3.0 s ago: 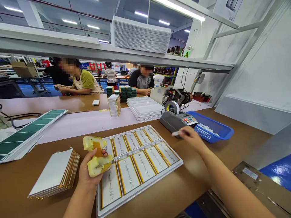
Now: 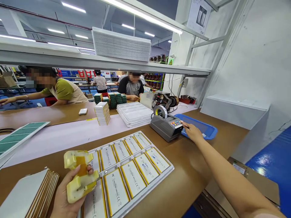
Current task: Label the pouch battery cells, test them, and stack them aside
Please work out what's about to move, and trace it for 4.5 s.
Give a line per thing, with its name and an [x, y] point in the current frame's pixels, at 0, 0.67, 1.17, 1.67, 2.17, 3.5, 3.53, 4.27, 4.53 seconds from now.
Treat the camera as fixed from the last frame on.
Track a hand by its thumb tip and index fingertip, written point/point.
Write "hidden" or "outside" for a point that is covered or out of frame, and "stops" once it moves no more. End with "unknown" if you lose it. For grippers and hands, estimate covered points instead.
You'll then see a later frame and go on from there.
yellow plastic tape holder: [80, 176] [78, 176] [77, 177] [77, 174] [83, 174] [74, 177] [74, 176] [79, 175] [78, 175]
black tweezers: hidden hidden [131, 170] hidden hidden hidden hidden [192, 129] [189, 132]
left hand: [84, 169]/[84, 163] [80, 169]/[80, 165] [79, 170]/[80, 167] [81, 169]/[82, 165] [86, 168]/[86, 165] [76, 170]/[78, 167] [77, 170]/[79, 166] [82, 169]/[82, 166] [81, 169]/[81, 167]

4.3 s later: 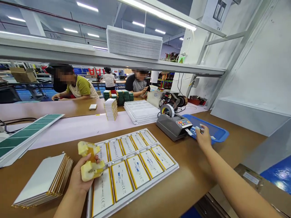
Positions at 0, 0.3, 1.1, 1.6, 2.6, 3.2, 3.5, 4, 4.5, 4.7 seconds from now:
yellow plastic tape holder: [90, 160] [90, 161] [73, 163] [80, 165] [86, 167] stops
black tweezers: [201, 130] [197, 131] [100, 178] [108, 173] [110, 176] [109, 178] [109, 176] [109, 175] [110, 175] [110, 177]
black adhesive strip with white backing: [189, 131] [187, 131] [102, 196] stops
left hand: [93, 156]/[93, 154] [92, 156]/[92, 154] [75, 158]/[76, 155] [81, 158]/[84, 157] [86, 162]/[90, 162] [86, 162]/[89, 163] [86, 162]/[91, 161] [87, 162]/[90, 163] [87, 161]/[91, 161] [87, 161]/[91, 160]
right hand: [194, 129]/[194, 125] [188, 129]/[194, 129] [99, 193]/[97, 174] [103, 186]/[108, 177] [105, 183]/[108, 183] [105, 186]/[108, 184] [104, 186]/[108, 183] [104, 186]/[108, 183] [106, 185]/[110, 182] [105, 189]/[107, 185]

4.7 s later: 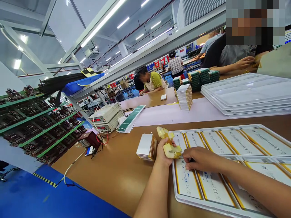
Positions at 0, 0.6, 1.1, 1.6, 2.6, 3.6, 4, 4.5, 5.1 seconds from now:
yellow plastic tape holder: [168, 142] [168, 139] [168, 139] [166, 141] [165, 141] [169, 137] stops
black tweezers: [191, 160] [208, 149] [205, 152] [203, 152] [205, 155] [237, 154] [272, 152] [278, 160] outside
left hand: [168, 138]/[171, 138] [168, 136]/[170, 136] [168, 135]/[170, 136] [166, 136]/[168, 137] [165, 136]/[167, 137] [170, 134]/[171, 133] [169, 134]/[170, 133] [171, 134]/[172, 133] [172, 133]/[173, 131]
right hand: [186, 167]/[188, 165] [208, 159]/[210, 156] [206, 163]/[208, 159] [208, 166]/[207, 159] [209, 175]/[206, 164] [239, 170]/[240, 165] [273, 172]/[275, 165] [271, 177]/[274, 172] outside

